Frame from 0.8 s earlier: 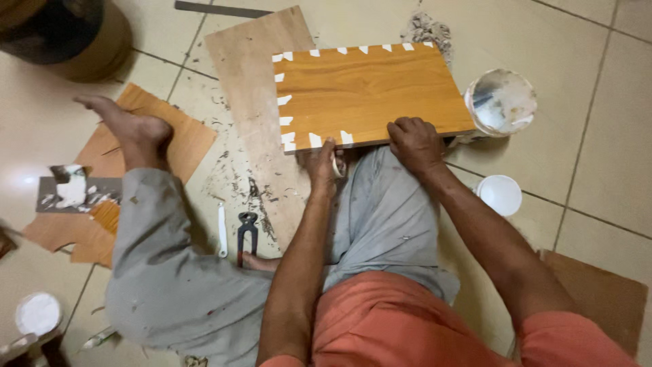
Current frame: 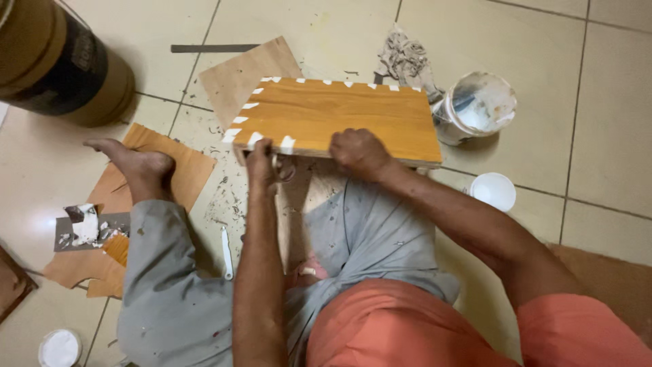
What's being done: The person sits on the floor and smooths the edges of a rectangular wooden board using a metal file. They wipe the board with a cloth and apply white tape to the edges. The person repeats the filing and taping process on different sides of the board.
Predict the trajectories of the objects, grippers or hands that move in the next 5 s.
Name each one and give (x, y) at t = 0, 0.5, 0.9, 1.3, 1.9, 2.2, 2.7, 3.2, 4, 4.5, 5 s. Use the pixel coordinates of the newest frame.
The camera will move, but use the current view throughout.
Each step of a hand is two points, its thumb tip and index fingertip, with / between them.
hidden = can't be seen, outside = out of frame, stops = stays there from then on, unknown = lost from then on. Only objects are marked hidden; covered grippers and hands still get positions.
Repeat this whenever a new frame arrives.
rectangular wooden board with orange laminate: (334, 119) (341, 135) (340, 137) (343, 137) (346, 137) (351, 139) (344, 136) (351, 133) (346, 137) (347, 138) (352, 141)
roll of white masking tape: (282, 168) (298, 212) (322, 207) (338, 213) (345, 217) (345, 219) (343, 217) (339, 212) (353, 221) (366, 229) (370, 229)
left hand: (266, 139)/(272, 143) (286, 191)/(292, 191) (322, 213)/(313, 193) (330, 199)/(327, 194) (334, 196)/(340, 194) (336, 196)/(343, 198) (333, 189)/(343, 190) (321, 194)/(328, 192) (356, 222)/(342, 197) (354, 203)/(360, 202) (362, 207)/(365, 206)
right hand: (339, 155)/(342, 153) (329, 191)/(328, 188) (322, 203)/(319, 191) (324, 192)/(329, 189) (326, 189)/(327, 170) (329, 190)/(329, 170) (329, 198)/(322, 173) (322, 180)/(317, 168) (351, 207)/(354, 203) (343, 192)/(347, 188) (345, 190)/(343, 180)

